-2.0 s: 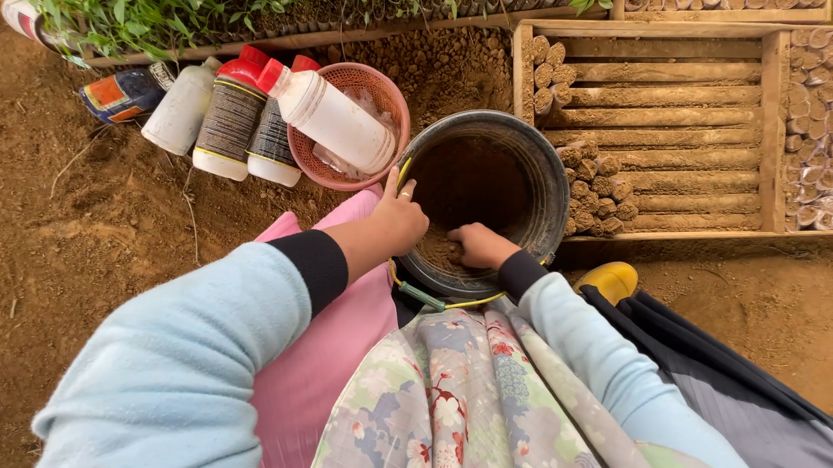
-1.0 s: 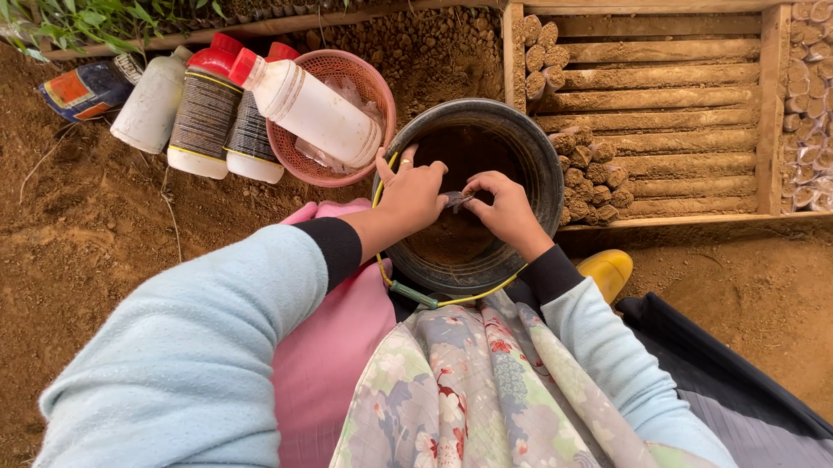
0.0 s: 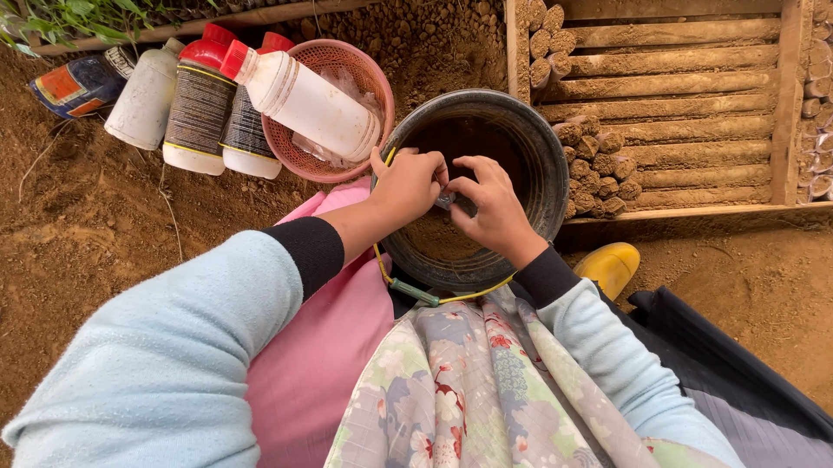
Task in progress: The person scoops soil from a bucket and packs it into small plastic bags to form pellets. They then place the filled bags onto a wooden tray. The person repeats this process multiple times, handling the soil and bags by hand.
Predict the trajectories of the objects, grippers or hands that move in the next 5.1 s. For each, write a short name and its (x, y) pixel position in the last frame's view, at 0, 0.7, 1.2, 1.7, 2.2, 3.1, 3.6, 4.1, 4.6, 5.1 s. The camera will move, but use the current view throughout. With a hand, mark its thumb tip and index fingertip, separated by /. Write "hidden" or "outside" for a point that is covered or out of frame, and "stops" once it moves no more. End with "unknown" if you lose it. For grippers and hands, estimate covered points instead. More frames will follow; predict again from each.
left hand: (433, 182)/(440, 185) (435, 178)/(442, 182) (425, 194)/(431, 192) (434, 202)/(442, 202) (431, 203)/(436, 202) (424, 195)/(432, 177) (431, 201)/(441, 184) (429, 202)/(438, 187) (444, 203)/(448, 193) (442, 196)/(451, 185)
right hand: (452, 206)/(451, 193) (450, 195)/(452, 193) (450, 197)/(455, 197) (455, 196)/(461, 196) (448, 216)/(451, 200) (436, 216)/(424, 194) (458, 243)/(443, 230) (467, 206)/(463, 195) (508, 143)/(490, 155) (487, 151)/(487, 162)

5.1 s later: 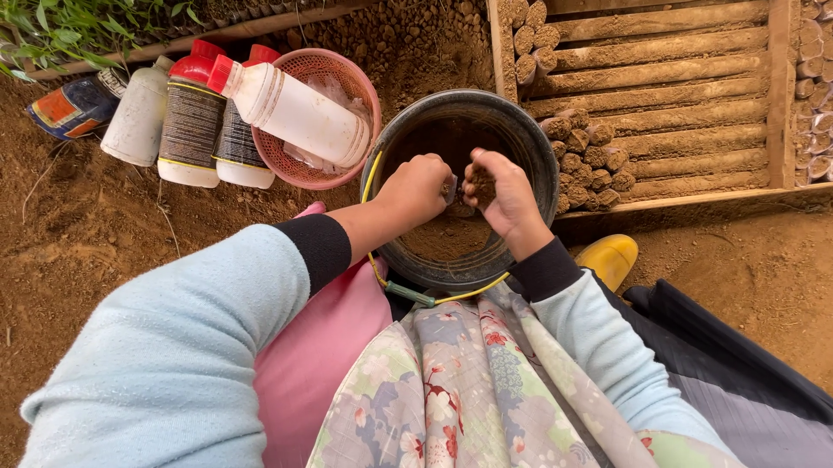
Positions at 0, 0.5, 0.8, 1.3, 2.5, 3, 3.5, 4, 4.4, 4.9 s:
left hand: (436, 196)/(445, 185) (434, 198)/(442, 187) (436, 198)/(444, 190) (442, 203)/(448, 191) (443, 205)/(454, 192) (446, 206)/(455, 194) (445, 202)/(456, 182) (446, 195)/(463, 174) (435, 183)/(465, 153) (443, 206)/(457, 165)
right hand: (479, 149)/(480, 161) (454, 188)/(468, 176) (500, 143)/(489, 165) (506, 145)/(489, 169) (507, 149)/(485, 170) (503, 151)/(481, 156) (469, 159)/(461, 159) (454, 184)/(455, 164) (459, 184)/(460, 167) (457, 190)/(453, 173)

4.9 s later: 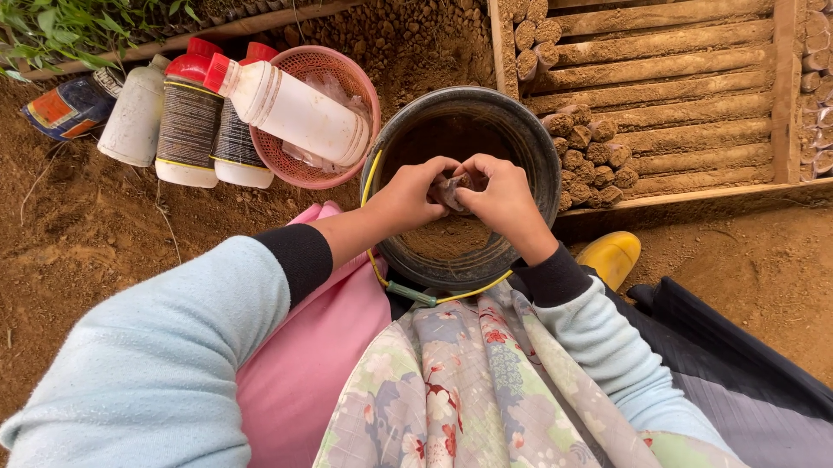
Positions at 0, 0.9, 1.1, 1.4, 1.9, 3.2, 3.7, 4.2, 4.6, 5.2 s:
small clear plastic seedling bag: (450, 191) (427, 165) (430, 169) (432, 173) (448, 180) (456, 216) stops
left hand: (444, 210)/(458, 168) (438, 182)/(437, 157) (440, 186)/(442, 165) (440, 192)/(441, 169) (449, 197)/(455, 175) (451, 230)/(453, 221) (455, 238)/(449, 220) (457, 235)/(456, 218) stops
right hand: (458, 194)/(454, 176) (440, 186)/(453, 174) (416, 213)/(423, 200) (421, 234)/(412, 215) (448, 241)/(444, 227) (505, 144)/(501, 184) (504, 147)/(495, 184) (503, 146)/(492, 191) (498, 149)/(486, 188) (508, 149)/(497, 193)

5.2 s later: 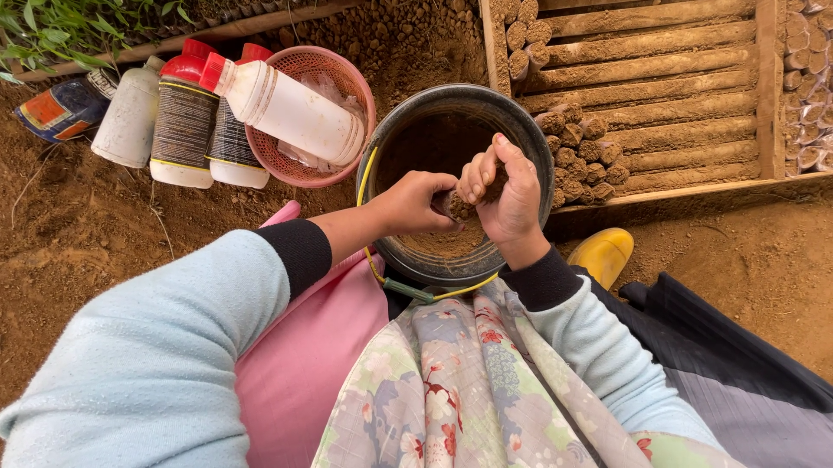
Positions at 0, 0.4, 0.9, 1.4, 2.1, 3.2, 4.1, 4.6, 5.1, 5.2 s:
small clear plastic seedling bag: (454, 204) (454, 205) (449, 199) (431, 190) (444, 191) (442, 171) (445, 173) (454, 192) (450, 201) (449, 202)
left hand: (456, 229)/(453, 210) (456, 227)/(454, 208) (447, 218)/(441, 203) (438, 207)/(442, 191) (439, 207)/(453, 182) (444, 193)/(453, 162) (452, 198)/(459, 162) (459, 219)/(462, 187) (448, 223)/(447, 205) (447, 222)/(445, 206)
right hand: (504, 138)/(494, 182) (499, 140)/(485, 179) (487, 153)/(457, 193) (426, 234)/(421, 180) (448, 187)/(453, 161) (479, 151)/(471, 128) (458, 209)/(451, 199) (502, 131)/(486, 138) (490, 141)/(476, 158) (488, 141)/(473, 159)

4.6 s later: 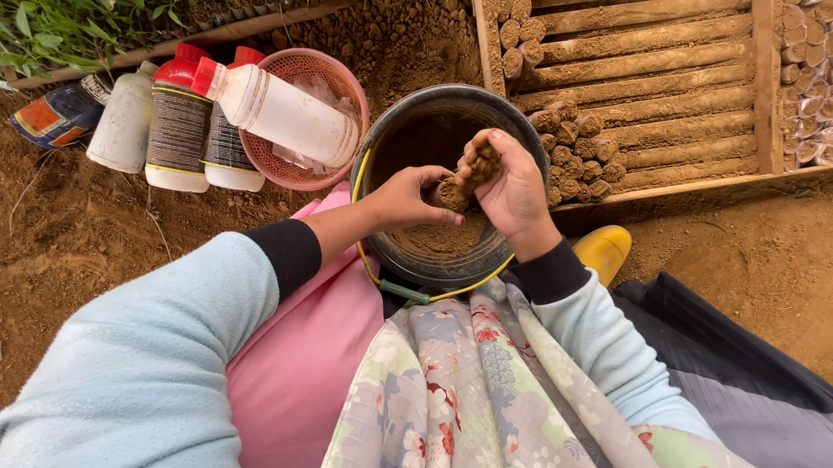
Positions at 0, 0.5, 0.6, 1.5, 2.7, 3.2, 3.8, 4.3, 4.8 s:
small clear plastic seedling bag: (450, 195) (447, 204) (446, 205) (426, 189) (430, 198) (431, 203) (602, 144) (637, 98) (585, 102)
left hand: (456, 222)/(459, 189) (445, 226)/(444, 208) (444, 225)/(442, 209) (431, 208)/(440, 173) (417, 215)/(433, 165) (418, 214)/(432, 159) (390, 208)/(416, 209) (419, 204)/(419, 201) (462, 199)/(473, 165)
right hand: (496, 133)/(480, 141) (484, 144)/(470, 161) (482, 144)/(468, 163) (415, 224)/(412, 182) (422, 224)/(429, 155) (429, 219)/(421, 187) (607, 169)/(586, 134) (633, 122)/(635, 97) (587, 124)/(587, 102)

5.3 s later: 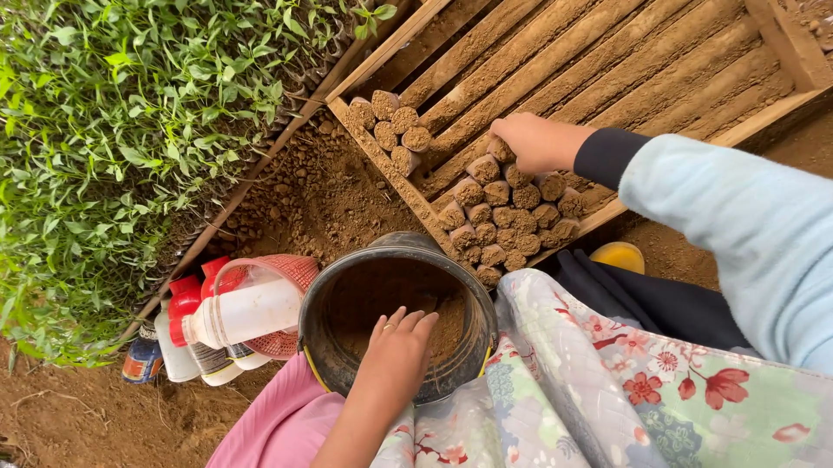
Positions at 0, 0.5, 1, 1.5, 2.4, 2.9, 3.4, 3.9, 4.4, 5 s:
small clear plastic seedling bag: (501, 147) (502, 148) (480, 143) stops
small clear plastic seedling bag: hidden hidden hidden hidden (377, 300) (351, 352) (332, 351) (314, 361) (325, 363) (321, 362)
left hand: (425, 351)/(430, 314) (425, 355)/(428, 324) (411, 368)/(411, 333) (401, 385)/(398, 348) (370, 369)/(360, 341) (335, 383)/(311, 351) (315, 365)/(306, 355) (311, 366)/(297, 353) (318, 366)/(324, 368) (323, 372)/(317, 347)
right hand: (525, 159)/(498, 140) (532, 146)/(502, 139) (498, 143)/(479, 134) (381, 274)/(373, 274) (393, 297)/(380, 291) (361, 335)/(339, 331) (346, 328)/(330, 330) (336, 349)/(312, 367) (331, 355)/(329, 362) (321, 357)/(324, 351)

